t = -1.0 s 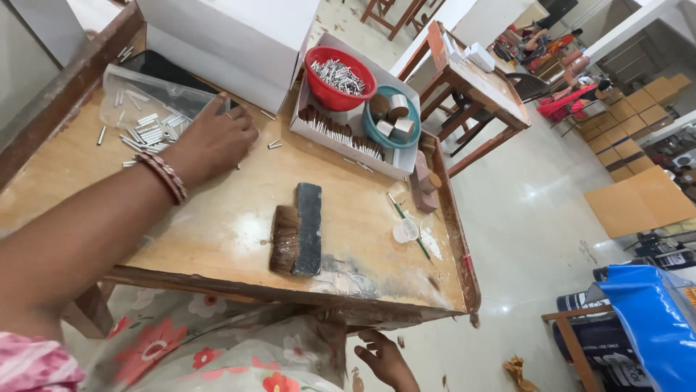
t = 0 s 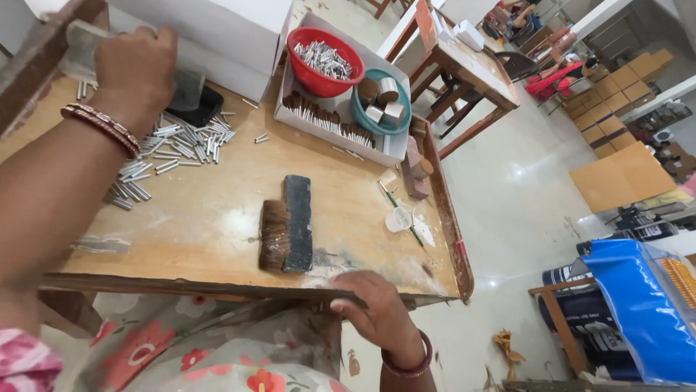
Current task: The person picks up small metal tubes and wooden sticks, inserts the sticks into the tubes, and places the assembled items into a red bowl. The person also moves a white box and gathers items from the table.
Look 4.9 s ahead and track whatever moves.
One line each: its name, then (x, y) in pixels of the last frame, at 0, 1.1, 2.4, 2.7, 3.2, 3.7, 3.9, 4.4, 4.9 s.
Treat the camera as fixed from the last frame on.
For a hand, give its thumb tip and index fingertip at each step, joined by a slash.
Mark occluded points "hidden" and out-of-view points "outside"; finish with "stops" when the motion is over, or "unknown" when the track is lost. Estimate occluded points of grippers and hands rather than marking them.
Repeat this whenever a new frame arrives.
clear plastic container: (136, 70) (147, 99) stops
small tuft of brown bristles: hidden hidden hidden hidden hidden (298, 278) (293, 279) (308, 279) (312, 281)
left hand: (169, 65)/(164, 57) (254, 210)/(254, 180) (243, 243)/(218, 200) (263, 274)/(259, 250) (266, 271)/(261, 257) (293, 281)/(284, 285) (287, 279)/(283, 286) (157, 172)/(159, 169) (149, 165)/(144, 159)
right hand: (333, 306)/(335, 285) (298, 281)/(298, 229) (274, 262)/(275, 254) (273, 262)/(279, 258) (299, 263)/(304, 255) (296, 289)/(304, 277) (296, 283)/(302, 281) (325, 276)/(327, 271) (328, 277)/(330, 271)

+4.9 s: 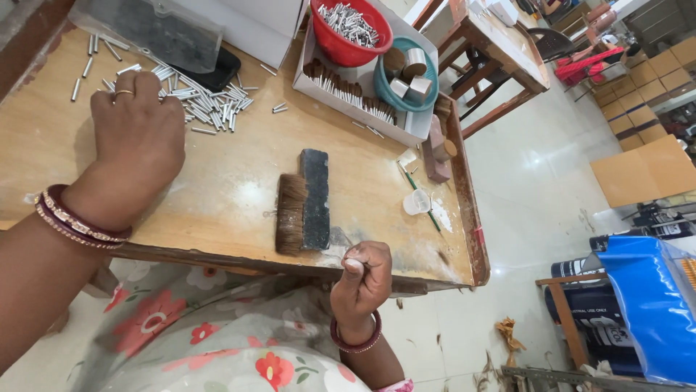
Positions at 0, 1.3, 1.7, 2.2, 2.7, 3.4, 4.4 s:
small metal tube: hidden (327, 258) (333, 262) (330, 270) (324, 267) hidden (351, 208)
left hand: (167, 126)/(163, 120) (322, 257)/(327, 255) (323, 263)/(328, 260) (322, 268)/(329, 268) (320, 272)/(325, 272) (291, 263)/(293, 185) (278, 259)/(278, 229)
right hand: (353, 260)/(354, 254) (335, 265)/(351, 261) (344, 270)/(356, 270) (336, 271)/(344, 270) (330, 268)/(340, 272) (341, 230)/(350, 214) (295, 241)/(299, 237)

